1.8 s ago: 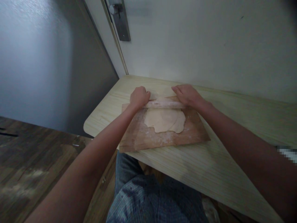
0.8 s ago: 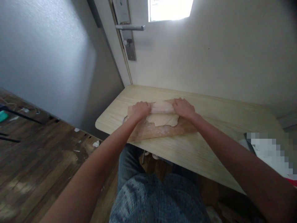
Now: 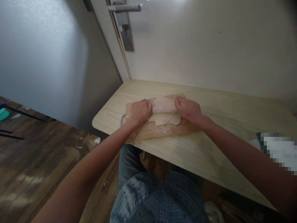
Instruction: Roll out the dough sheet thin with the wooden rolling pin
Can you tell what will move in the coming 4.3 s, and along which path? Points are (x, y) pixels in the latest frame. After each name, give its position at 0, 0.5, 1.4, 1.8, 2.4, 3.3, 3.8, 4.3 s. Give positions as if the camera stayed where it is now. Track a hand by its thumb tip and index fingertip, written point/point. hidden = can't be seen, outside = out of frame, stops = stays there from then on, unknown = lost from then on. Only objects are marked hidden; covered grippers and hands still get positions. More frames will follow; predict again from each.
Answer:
wooden rolling pin: (164, 108) (164, 104) (164, 104) (163, 106) (162, 116) (162, 105) (161, 101) (163, 102)
left hand: (149, 103)/(148, 107) (149, 95)/(147, 98) (147, 96)/(145, 99) (147, 100)/(145, 104) (148, 113)/(146, 115) (148, 96)/(147, 98) (147, 91)/(146, 93) (156, 93)/(154, 98)
right hand: (177, 101)/(177, 104) (172, 92)/(176, 93) (176, 90)/(180, 93) (177, 96)/(180, 99) (177, 113)/(175, 106) (172, 95)/(172, 89) (171, 89)/(172, 86) (164, 91)/(164, 95)

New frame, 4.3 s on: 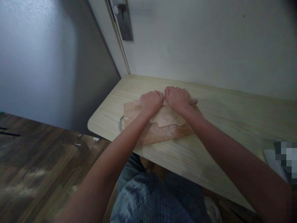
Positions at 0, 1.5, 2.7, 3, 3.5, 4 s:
wooden rolling pin: (166, 102) (168, 112) (166, 100) (166, 102) (166, 110) (166, 109)
left hand: (159, 92)/(156, 97) (164, 103)/(163, 105) (163, 87)/(160, 93) (165, 91)/(160, 97) (164, 103)/(161, 104) (156, 108)/(155, 101)
right hand: (168, 90)/(168, 94) (167, 104)/(165, 97) (167, 88)/(166, 89) (166, 91)/(166, 93) (167, 102)/(166, 99) (177, 107)/(174, 104)

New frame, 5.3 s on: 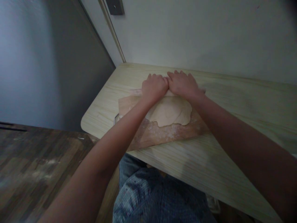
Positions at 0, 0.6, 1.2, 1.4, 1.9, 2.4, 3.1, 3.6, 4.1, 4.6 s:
wooden rolling pin: (168, 92) (168, 93) (167, 99) (167, 103) (167, 114) (167, 110) (168, 100) (168, 94) (168, 91) (167, 93)
left hand: (164, 78)/(162, 83) (163, 80)/(159, 86) (164, 91)/(160, 96) (164, 97)/(161, 98) (166, 110)/(163, 107) (165, 104)/(163, 105) (166, 92)/(164, 94) (164, 81)/(162, 86) (164, 79)/(160, 82) (162, 83)/(160, 88)
right hand: (168, 78)/(168, 79) (170, 81)/(170, 83) (171, 90)/(170, 90) (169, 96)/(169, 90) (169, 107)/(167, 101) (168, 103)/(168, 99) (168, 91)/(168, 90) (167, 80)/(170, 84) (168, 78)/(170, 82) (170, 83)/(169, 86)

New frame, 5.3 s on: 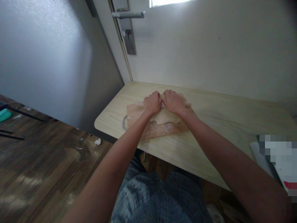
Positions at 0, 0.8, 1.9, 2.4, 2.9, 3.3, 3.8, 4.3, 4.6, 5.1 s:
left hand: (158, 97)/(159, 96) (160, 92)/(159, 99) (161, 91)/(158, 94) (160, 89)/(159, 92) (160, 86)/(159, 89) (159, 89)/(158, 91) (160, 96)/(156, 99) (160, 98)/(156, 101) (160, 95)/(155, 96) (159, 90)/(154, 89)
right hand: (164, 97)/(165, 96) (165, 94)/(166, 98) (162, 91)/(163, 96) (162, 87)/(163, 91) (162, 85)/(164, 88) (164, 88)/(165, 92) (164, 97)/(165, 100) (165, 98)/(166, 101) (166, 94)/(166, 94) (165, 88)/(167, 90)

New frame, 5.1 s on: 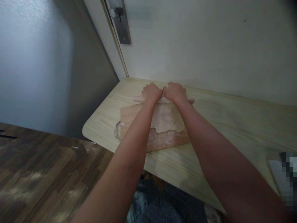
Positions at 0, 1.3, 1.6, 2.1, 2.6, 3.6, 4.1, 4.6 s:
wooden rolling pin: (163, 100) (163, 107) (161, 109) (161, 118) (162, 115) (161, 111) (160, 116) (162, 112)
left hand: (159, 90)/(153, 88) (159, 101)/(155, 102) (154, 103)/(149, 101) (150, 121)/(156, 105) (152, 119)/(161, 106) (152, 106)/(156, 98) (150, 113)/(152, 105) (145, 103)/(144, 105)
right hand: (166, 88)/(168, 89) (165, 101)/(167, 103) (167, 106)/(166, 104) (172, 126)/(163, 113) (172, 124)/(161, 110) (173, 113)/(163, 104) (171, 121)/(164, 110) (173, 100)/(173, 94)

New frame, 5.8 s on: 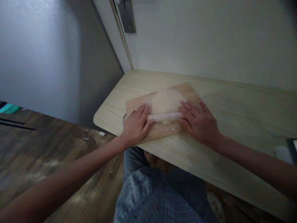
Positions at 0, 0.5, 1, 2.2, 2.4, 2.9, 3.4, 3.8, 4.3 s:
wooden rolling pin: (165, 117) (164, 113) (163, 100) (164, 104) (164, 109) (165, 118) (168, 109) (167, 104) (168, 97)
left hand: (153, 121)/(149, 107) (152, 111)/(149, 101) (149, 83)/(146, 89) (147, 95)/(146, 98) (151, 105)/(149, 106) (151, 122)/(150, 115) (156, 110)/(154, 100) (155, 93)/(152, 92) (154, 81)/(150, 90)
right hand: (181, 120)/(178, 109) (176, 111)/(176, 101) (172, 85)/(174, 84) (180, 93)/(179, 94) (180, 102)/(178, 102) (183, 121)/(179, 113) (183, 109)/(181, 100) (180, 93)/(180, 88) (179, 79)/(180, 79)

